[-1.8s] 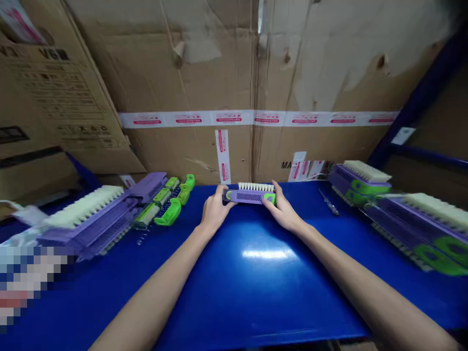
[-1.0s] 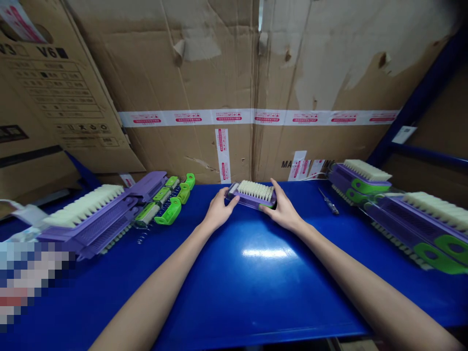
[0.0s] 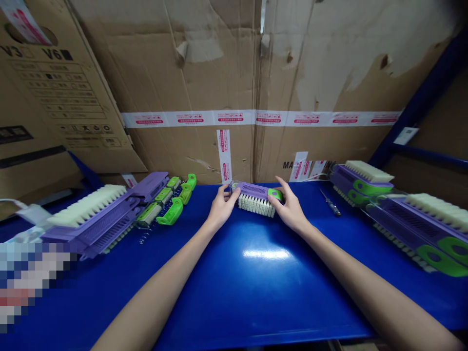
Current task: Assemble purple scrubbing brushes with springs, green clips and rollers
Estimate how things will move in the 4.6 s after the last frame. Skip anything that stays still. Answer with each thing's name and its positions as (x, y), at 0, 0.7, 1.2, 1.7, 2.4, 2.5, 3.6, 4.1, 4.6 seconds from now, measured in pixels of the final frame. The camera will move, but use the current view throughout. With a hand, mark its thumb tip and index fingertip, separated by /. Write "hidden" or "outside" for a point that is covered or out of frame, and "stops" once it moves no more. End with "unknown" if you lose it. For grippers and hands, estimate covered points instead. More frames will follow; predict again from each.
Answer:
purple scrubbing brush with green clip and roller: (254, 198) (243, 197) (247, 197) (247, 197) (246, 196) (247, 196) (247, 182) (247, 179) hidden
purple scrubbing brush body: (149, 185) (149, 185) (158, 178) (177, 179) (208, 179) (212, 182) stops
left hand: (238, 189)/(232, 185) (217, 179)/(209, 174) (171, 177)/(150, 171) unknown
right hand: (269, 195)/(274, 177) (256, 213)/(250, 193) (267, 199)/(262, 181) (267, 198)/(262, 181) (252, 211)/(259, 184) (254, 208)/(260, 185) (253, 208)/(263, 181) (250, 211)/(257, 184) (255, 207)/(260, 182)

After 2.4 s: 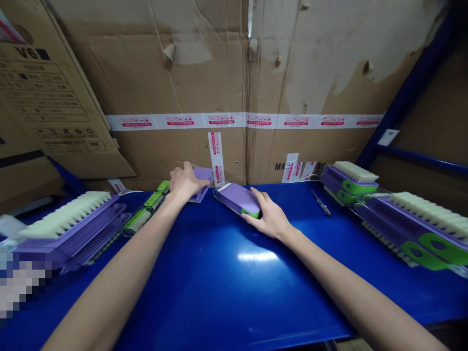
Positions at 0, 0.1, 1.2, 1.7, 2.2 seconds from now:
purple scrubbing brush with green clip and roller: (238, 200) (239, 199) (239, 186) (238, 183) hidden
left hand: (209, 181)/(190, 169) (213, 186)/(194, 173) (247, 176)/(239, 175) (250, 179)/(244, 176) unknown

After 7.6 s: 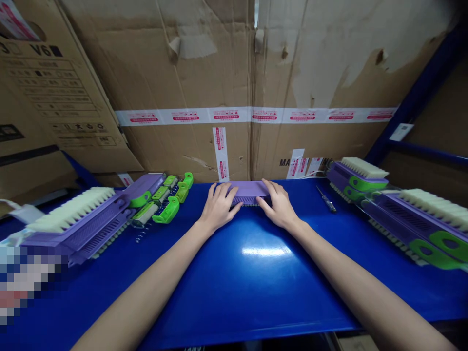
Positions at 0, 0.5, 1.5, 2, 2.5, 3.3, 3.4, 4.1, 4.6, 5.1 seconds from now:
purple scrubbing brush body: (247, 192) (246, 192) (243, 192) (243, 191) (244, 191) (241, 187) (241, 187) (247, 192) (246, 193) (235, 202)
green plastic clip: (167, 212) (167, 212) (160, 216) hidden hidden (252, 194) (258, 192) (269, 195) (269, 197) (256, 203)
right hand: (258, 198)/(260, 180) (258, 200)/(260, 181) (259, 199)/(260, 179) (259, 198)/(261, 178) (260, 197)/(262, 178) (257, 196)/(260, 176) (266, 189)/(271, 172) (275, 187)/(277, 181) (265, 189)/(268, 180) (254, 199)/(257, 182)

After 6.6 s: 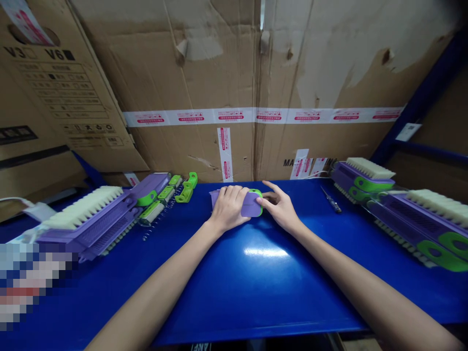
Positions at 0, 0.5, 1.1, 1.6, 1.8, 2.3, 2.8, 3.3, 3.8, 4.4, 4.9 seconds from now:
purple scrubbing brush body: (238, 203) (243, 199) (247, 195) (247, 190) (249, 191) (249, 191) (249, 191) (249, 190) (248, 190) (250, 190) (257, 189)
green plastic clip: (257, 200) (263, 199) (259, 203) (257, 200) (261, 200) (263, 199) (263, 199) (262, 199) (261, 199) (265, 197) (272, 193)
white roller with green and wire holder: (152, 213) (152, 213) (152, 213) (152, 213) (152, 213) (152, 213) (156, 213) hidden hidden (215, 198) (213, 196)
left hand: (251, 210)/(249, 191) (257, 212)/(245, 184) (251, 207)/(242, 186) (244, 200)/(234, 185) (244, 202)/(236, 186) (190, 187)/(187, 189) (156, 207)/(156, 199) (161, 199)/(157, 194) (201, 202)/(204, 199) (214, 195)/(211, 195) (215, 194)/(210, 194)
right hand: (257, 199)/(261, 181) (260, 194)/(263, 182) (267, 188)/(271, 182) (260, 201)/(264, 179) (261, 200)/(265, 178) (262, 199)/(266, 178) (262, 199)/(266, 178) (263, 199)/(267, 177) (263, 199)/(266, 178) (264, 198)/(267, 177) (273, 194)/(274, 174)

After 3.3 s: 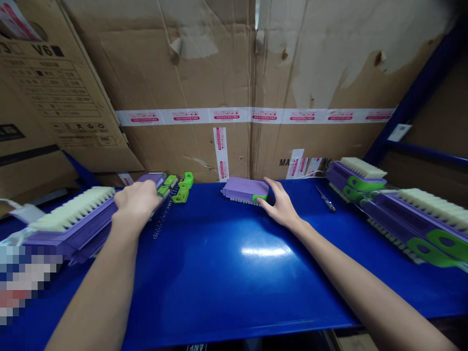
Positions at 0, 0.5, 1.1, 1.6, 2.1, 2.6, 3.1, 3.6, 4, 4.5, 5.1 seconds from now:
green plastic clip: (258, 199) (258, 199) (261, 197) (269, 193) stops
left hand: (156, 199)/(152, 194) (196, 203)/(200, 199) (210, 195)/(208, 195) (211, 194)/(206, 194) (212, 192)/(207, 192) (207, 189)/(208, 185) (194, 196)/(196, 199) (222, 194)/(209, 186) (216, 186)/(207, 182) (215, 185)/(211, 188) (222, 198)/(214, 191)
right hand: (259, 199)/(263, 177) (259, 199)/(263, 178) (260, 198)/(263, 177) (269, 193)/(270, 174) (268, 194)/(270, 175) (268, 193)/(269, 175) (268, 193)/(270, 176) (265, 195)/(266, 175) (262, 198)/(262, 178) stops

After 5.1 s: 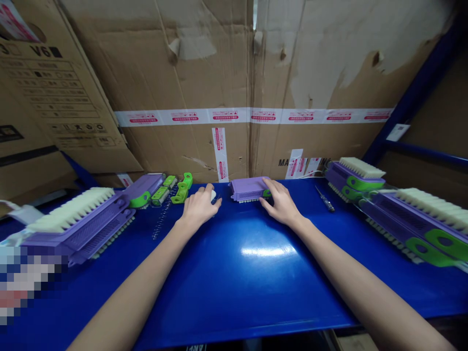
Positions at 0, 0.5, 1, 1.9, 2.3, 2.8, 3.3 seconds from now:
metal coil spring: (160, 219) (160, 219) (160, 219) (165, 194) stops
left hand: (221, 198)/(213, 191) (195, 188)/(186, 191) unknown

